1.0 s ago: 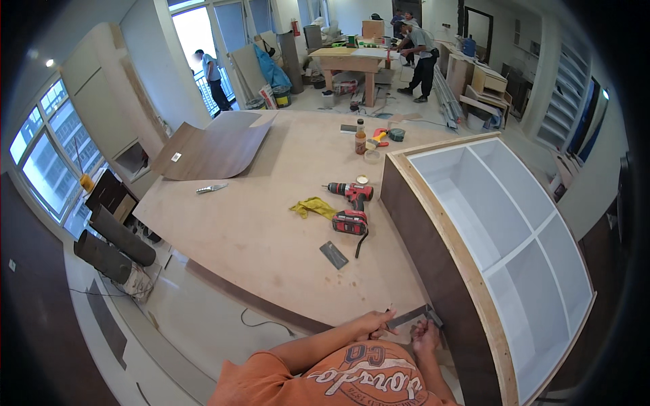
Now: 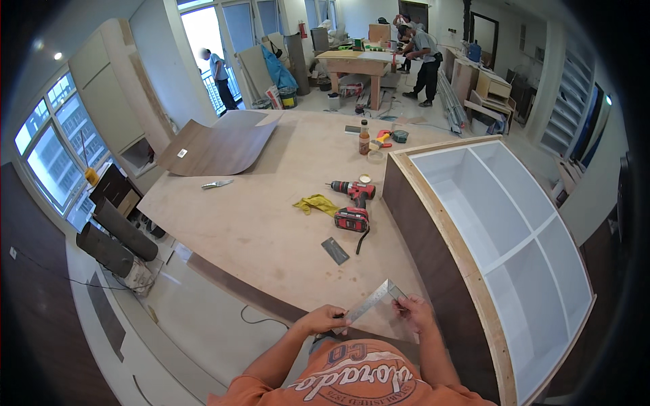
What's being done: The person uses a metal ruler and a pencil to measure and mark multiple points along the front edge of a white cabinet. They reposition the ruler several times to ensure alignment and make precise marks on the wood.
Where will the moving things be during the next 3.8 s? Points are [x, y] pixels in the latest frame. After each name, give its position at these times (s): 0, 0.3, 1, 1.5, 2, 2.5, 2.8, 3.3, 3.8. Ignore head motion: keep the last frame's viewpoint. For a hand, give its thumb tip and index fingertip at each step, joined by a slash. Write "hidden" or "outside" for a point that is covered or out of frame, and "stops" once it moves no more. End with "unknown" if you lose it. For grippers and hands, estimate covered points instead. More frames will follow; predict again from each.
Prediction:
metal try square: [376, 297] [389, 291] [372, 311] [368, 307] [369, 302] [366, 302] [368, 303] [411, 352] outside
black pencil: [338, 317] [349, 310] [343, 322] [344, 318] [343, 305] [331, 309] [335, 311] [378, 351] [441, 405]
left hand: [351, 323]/[348, 327] [361, 316]/[359, 322] [352, 328]/[351, 332] [351, 323]/[349, 326] [348, 313]/[347, 317] [338, 312]/[339, 315] [343, 317]/[344, 319] [382, 360]/[384, 361] outside
right hand: [402, 298]/[399, 301] [438, 287]/[443, 278] [464, 286]/[482, 276] [460, 283]/[478, 273] [459, 286]/[480, 273] [499, 313]/[506, 316] [500, 314]/[501, 322] [495, 372]/[484, 355] outside

